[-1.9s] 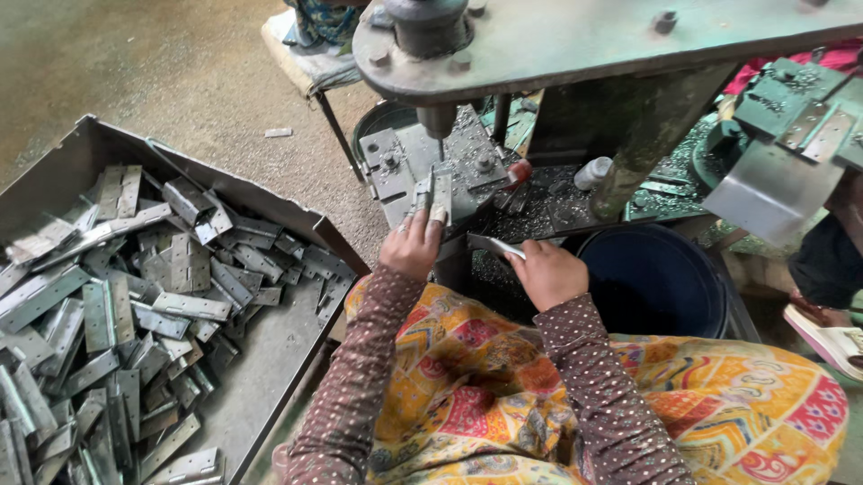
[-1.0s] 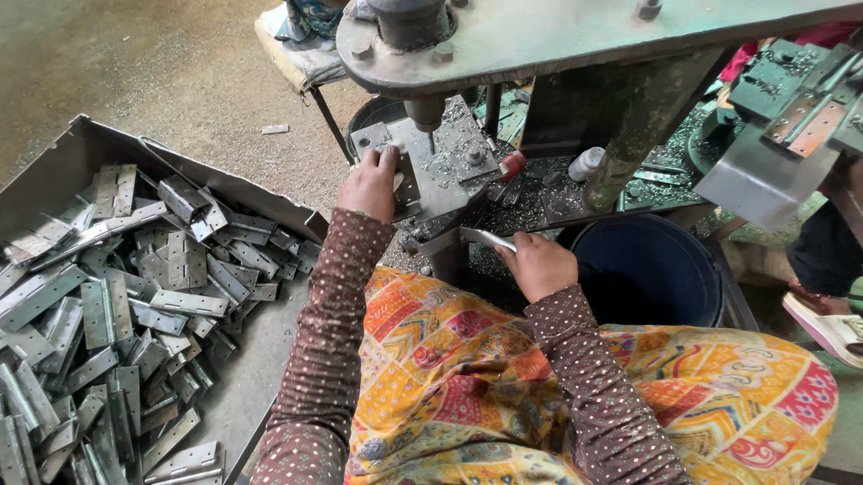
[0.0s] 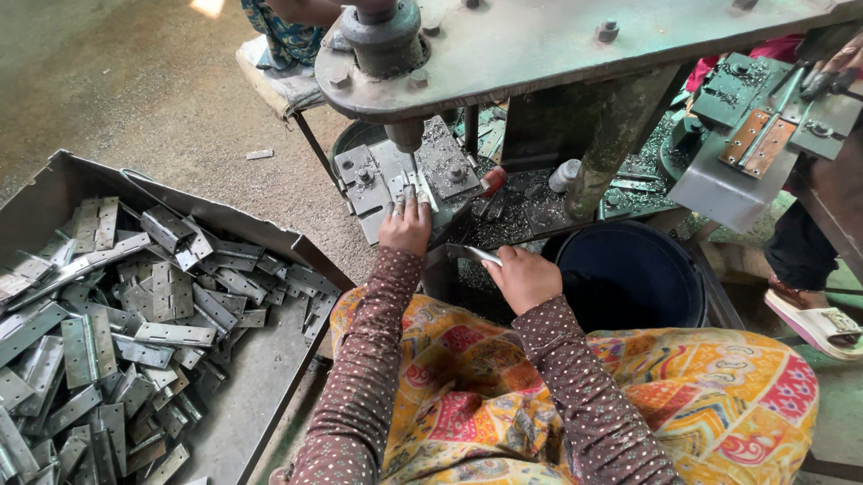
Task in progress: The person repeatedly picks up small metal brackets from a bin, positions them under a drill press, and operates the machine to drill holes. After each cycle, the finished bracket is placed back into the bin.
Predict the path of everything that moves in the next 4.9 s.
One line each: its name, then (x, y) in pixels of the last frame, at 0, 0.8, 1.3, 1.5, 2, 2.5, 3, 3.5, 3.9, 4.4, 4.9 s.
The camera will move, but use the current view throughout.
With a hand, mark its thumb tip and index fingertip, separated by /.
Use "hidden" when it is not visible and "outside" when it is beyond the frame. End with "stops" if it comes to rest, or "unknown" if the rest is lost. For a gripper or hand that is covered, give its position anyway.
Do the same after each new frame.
metal press lever handle: (483, 256) (485, 257) (482, 257) (481, 258) (482, 259) (483, 266) (481, 262) (486, 285) (487, 287) (486, 269) (487, 288)
steel hinge bracket: (410, 194) (433, 212) (427, 218) (423, 223) (417, 200) (410, 187) (411, 191) (410, 193) (399, 177) (403, 170) (395, 171)
left hand: (421, 209)/(419, 201) (447, 223)/(440, 210) (443, 232)/(439, 217) (438, 240)/(432, 226) (428, 232)/(418, 223) (426, 223)/(417, 217) (426, 228)/(418, 226) (423, 228)/(415, 222) (416, 211)/(404, 204) (420, 209)/(414, 212) (415, 204)/(407, 203)
right hand: (486, 262)/(506, 263) (495, 263)/(510, 260) (490, 267)/(507, 262) (487, 266)/(505, 263) (486, 273)/(509, 270) (491, 290)/(509, 287) (492, 289)/(506, 280) (494, 303)/(509, 299) (491, 306)/(506, 297) (491, 296)/(512, 290) (494, 308)/(508, 301)

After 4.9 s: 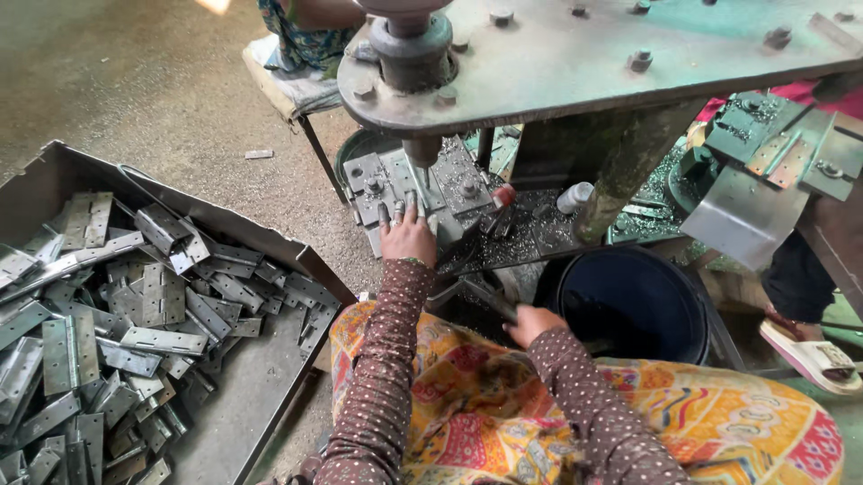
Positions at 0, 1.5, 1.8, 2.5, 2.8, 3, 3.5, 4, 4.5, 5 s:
metal press lever handle: (496, 303) (498, 290) (498, 291) (500, 285) (498, 285) (498, 294) (493, 294) (494, 284) (493, 297) (495, 306)
steel hinge bracket: (411, 182) (461, 247) (416, 209) (435, 223) (435, 209) (433, 205) (428, 206) (424, 199) (419, 187) (415, 177)
left hand: (430, 216)/(421, 214) (446, 240)/(436, 233) (412, 217)/(401, 206) (454, 256)/(419, 232) (458, 239)/(430, 220) (452, 233)/(426, 217) (450, 243)/(425, 224) (430, 231)/(422, 217) (433, 230)/(423, 222) (428, 216)/(422, 207)
right hand: (504, 324)/(517, 318) (515, 271)/(531, 256) (514, 274)/(527, 261) (512, 278)/(525, 268) (505, 307)/(522, 298) (502, 316)/(521, 306) (501, 317)/(510, 308) (505, 308)/(516, 294) (504, 315)/(516, 306) (504, 322)/(523, 321)

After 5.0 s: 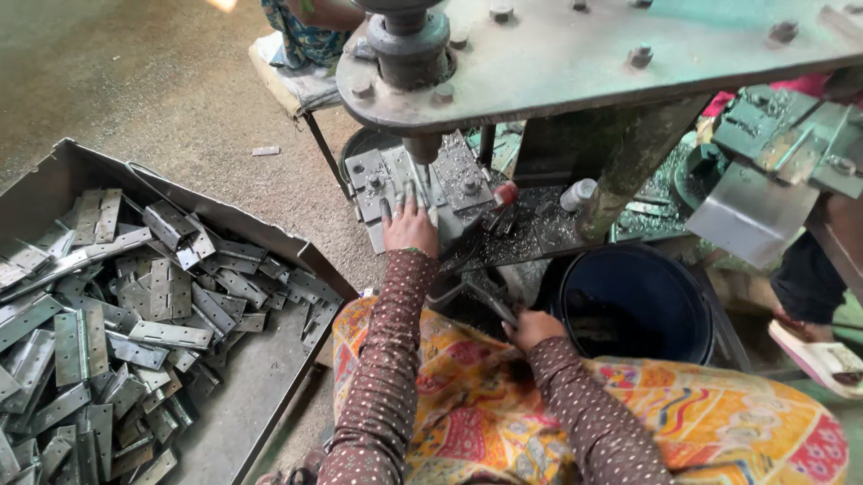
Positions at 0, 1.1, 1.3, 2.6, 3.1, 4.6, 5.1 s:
metal press lever handle: (495, 304) (514, 289) (515, 293) (512, 286) (507, 296) (495, 299) (492, 300)
steel hinge bracket: hidden hidden hidden (251, 359) (260, 353) (424, 203) (416, 192)
left hand: (427, 215)/(421, 206) (375, 250)/(362, 226) (266, 289)/(240, 289) (262, 377)/(230, 359) (261, 371)/(247, 363) (434, 241)/(425, 229) (427, 224)/(420, 216)
right hand: (504, 321)/(523, 320) (521, 313)/(544, 308) (518, 313)/(541, 308) (516, 309)/(539, 304) (509, 314)/(529, 305) (502, 323)/(514, 314) (499, 322)/(514, 315)

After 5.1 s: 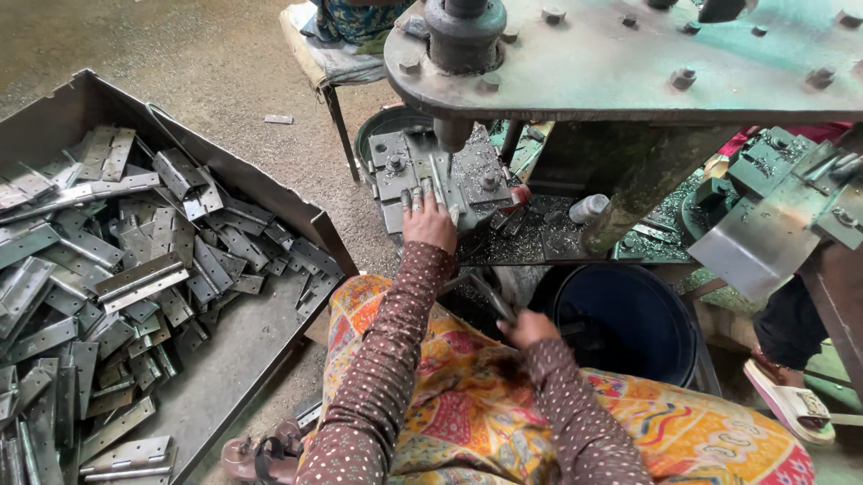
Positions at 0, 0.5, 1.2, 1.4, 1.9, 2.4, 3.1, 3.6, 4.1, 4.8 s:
metal press lever handle: (494, 298) (497, 279) (500, 280) (496, 305) (498, 277) (508, 288) (500, 282) (500, 285) (498, 282) (496, 293)
steel hinge bracket: (436, 181) (436, 173) (432, 154) (432, 158) (443, 188) (478, 245) (426, 209) (447, 199) stops
left hand: (442, 214)/(436, 205) (444, 221)/(439, 211) (435, 193)/(431, 192) (432, 191)/(429, 190) (457, 240)/(446, 223) (462, 237)/(456, 228) (423, 231)/(399, 208) (462, 234)/(441, 211) (459, 235)/(440, 212) (445, 226)/(440, 208)
right hand: (498, 319)/(513, 315) (503, 308)/(524, 306) (504, 307)/(522, 306) (502, 318)/(514, 313) (508, 271)/(524, 273) (526, 259)/(542, 254) (508, 277)/(529, 268) (502, 313)/(521, 305) (506, 306)/(520, 302) (504, 314)/(520, 309)

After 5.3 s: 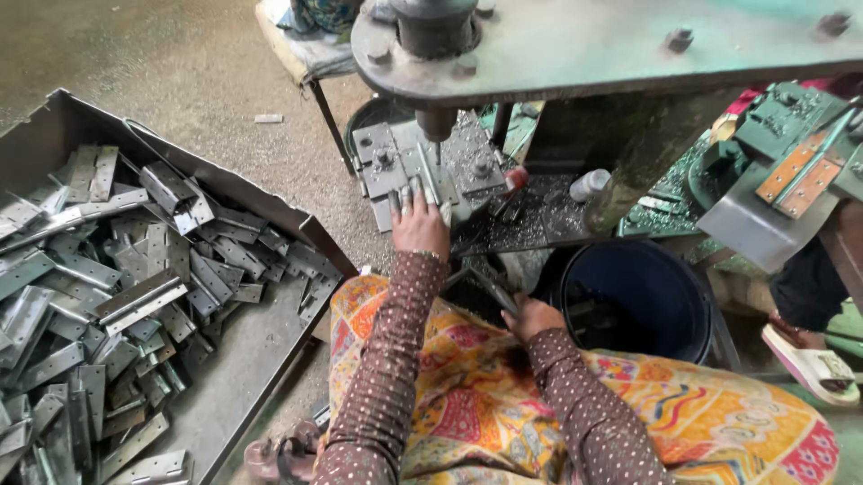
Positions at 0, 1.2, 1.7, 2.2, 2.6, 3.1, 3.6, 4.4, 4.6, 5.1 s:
metal press lever handle: (496, 291) (501, 287) (511, 286) (519, 294) (523, 298) (508, 298) (500, 283) (499, 296) (502, 275) (494, 295)
steel hinge bracket: (426, 174) (421, 145) (414, 152) (414, 152) (414, 152) (414, 152) (414, 152) (414, 152) (414, 152) hidden
steel hinge bracket: (140, 300) (140, 300) (140, 300) (146, 301) (183, 315) (336, 196) (432, 218) (430, 198) (430, 182) (423, 187)
left hand: (441, 211)/(427, 198) (426, 191)/(423, 187) (366, 242)/(357, 229) (176, 329)/(143, 297) (207, 334)/(202, 322) (359, 237)/(351, 221) (455, 254)/(433, 246) (442, 228)/(436, 219) (442, 213)/(434, 196) (435, 212)/(428, 198)
right hand: (503, 316)/(516, 306) (506, 311)/(526, 306) (517, 311)/(538, 305) (521, 312)/(542, 307) (520, 315)/(540, 311) (511, 317)/(532, 310) (505, 309)/(527, 301) (503, 319)/(522, 311) (509, 302)/(528, 295) (500, 319)/(518, 312)

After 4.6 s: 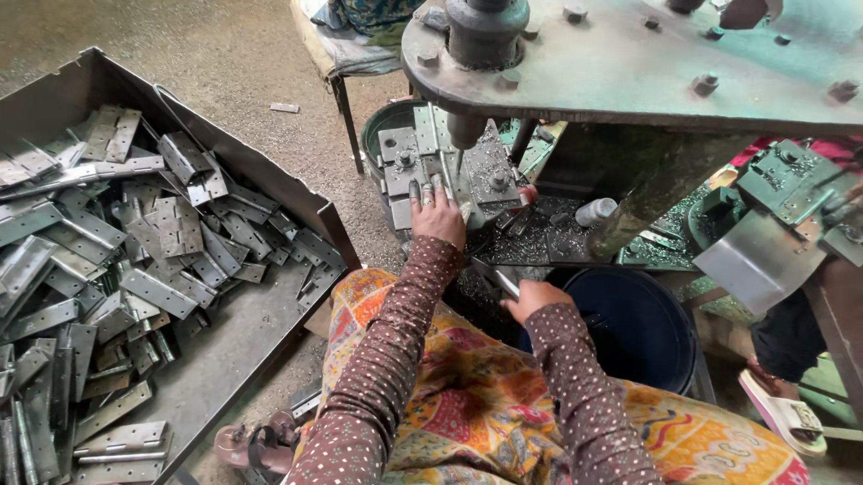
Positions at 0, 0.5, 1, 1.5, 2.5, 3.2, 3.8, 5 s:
metal press lever handle: (503, 280) (493, 299) (494, 295) (494, 300) (501, 293) (500, 288) (496, 289) (500, 283)
steel hinge bracket: (446, 181) (440, 184) (441, 162) (435, 153) (487, 240) (427, 199) (447, 191) (446, 176)
left hand: (453, 212)/(446, 196) (447, 211)/(441, 197) (446, 198)/(442, 190) (437, 191)/(434, 192) (479, 248)/(462, 239) (422, 220)/(407, 197) (459, 218)/(441, 195) (449, 214)/(443, 207)
right hand: (507, 307)/(526, 303) (497, 323)/(515, 319) (496, 332)/(518, 334) (497, 324)/(513, 318) (515, 279)/(533, 270) (516, 284)/(529, 276) (497, 313)/(516, 313) (500, 306)/(520, 302)

